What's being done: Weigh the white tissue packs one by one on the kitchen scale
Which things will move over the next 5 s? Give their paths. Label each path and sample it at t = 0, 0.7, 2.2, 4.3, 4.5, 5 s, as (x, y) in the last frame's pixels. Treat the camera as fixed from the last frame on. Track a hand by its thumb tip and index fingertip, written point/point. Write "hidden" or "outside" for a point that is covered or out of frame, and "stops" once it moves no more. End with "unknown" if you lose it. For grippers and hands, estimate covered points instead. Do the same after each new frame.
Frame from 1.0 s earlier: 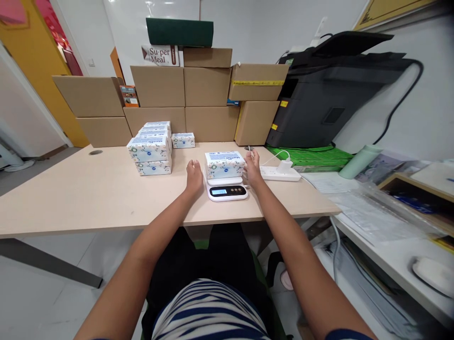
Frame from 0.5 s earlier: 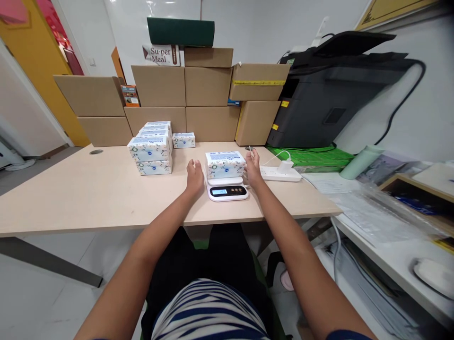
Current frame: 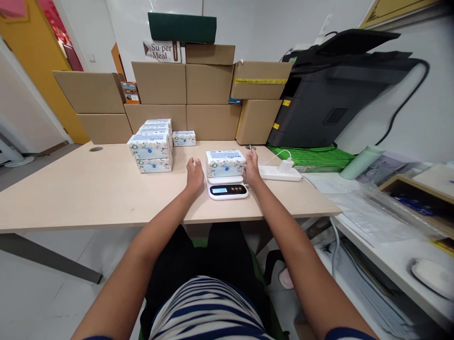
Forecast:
white tissue pack: (226, 163) (202, 155) (184, 143) (190, 142) stops
white tissue pack: (149, 147) (149, 147) (149, 147) (223, 163) stops
left hand: (196, 158)/(192, 157) (205, 166)/(197, 154) (195, 181)/(195, 177) (194, 157)/(210, 155) (197, 157)/(215, 155) (197, 158)/(215, 157)
right hand: (248, 150)/(251, 145) (208, 163)/(209, 144) (179, 154)/(182, 149) (250, 148)/(230, 153) (249, 149)/(226, 156) (245, 151)/(225, 158)

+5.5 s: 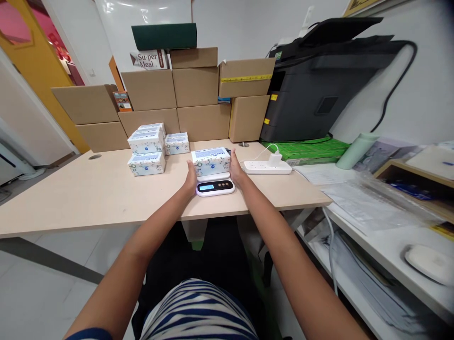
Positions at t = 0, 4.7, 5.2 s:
right hand: (232, 147)/(217, 150) (210, 166)/(223, 149) (211, 172)/(218, 158)

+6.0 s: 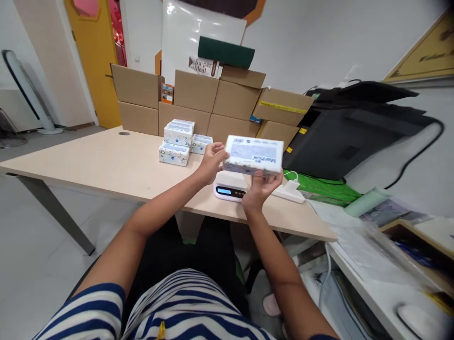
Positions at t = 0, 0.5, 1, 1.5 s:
white tissue pack: (253, 155) (219, 145) (214, 139) (205, 141)
left hand: (227, 156)/(221, 147) (193, 151)/(187, 138) (158, 151)/(159, 153) (164, 155)/(165, 155)
right hand: (261, 172)/(269, 163) (215, 142)/(219, 145) (211, 130)/(220, 134) (204, 136)/(204, 134)

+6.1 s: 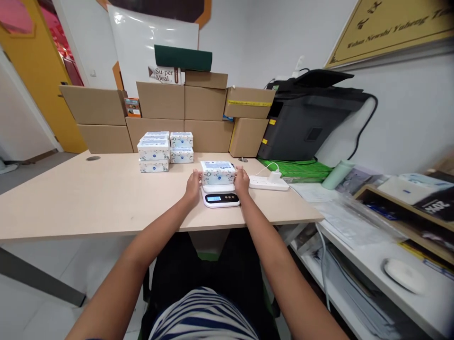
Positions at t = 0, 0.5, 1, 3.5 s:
left hand: (194, 168)/(204, 173) (200, 175)/(200, 176) (203, 176)/(205, 179) unknown

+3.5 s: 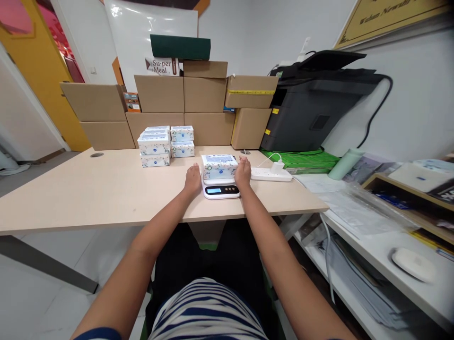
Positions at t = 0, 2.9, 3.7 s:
white tissue pack: (219, 167) (200, 142) (179, 142)
right hand: (246, 156)/(237, 156) (199, 149)/(204, 135) (175, 144)/(175, 144)

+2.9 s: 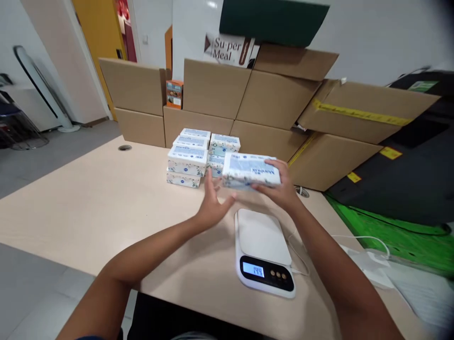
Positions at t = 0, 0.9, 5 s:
white tissue pack: (250, 171) (218, 156) (237, 153)
white tissue pack: (187, 161) (185, 161) (271, 229)
left hand: (234, 195)/(209, 167) (172, 151)/(166, 149) (255, 257)/(246, 202)
right hand: (247, 186)/(259, 162) (214, 161)/(213, 157) (281, 252)/(292, 211)

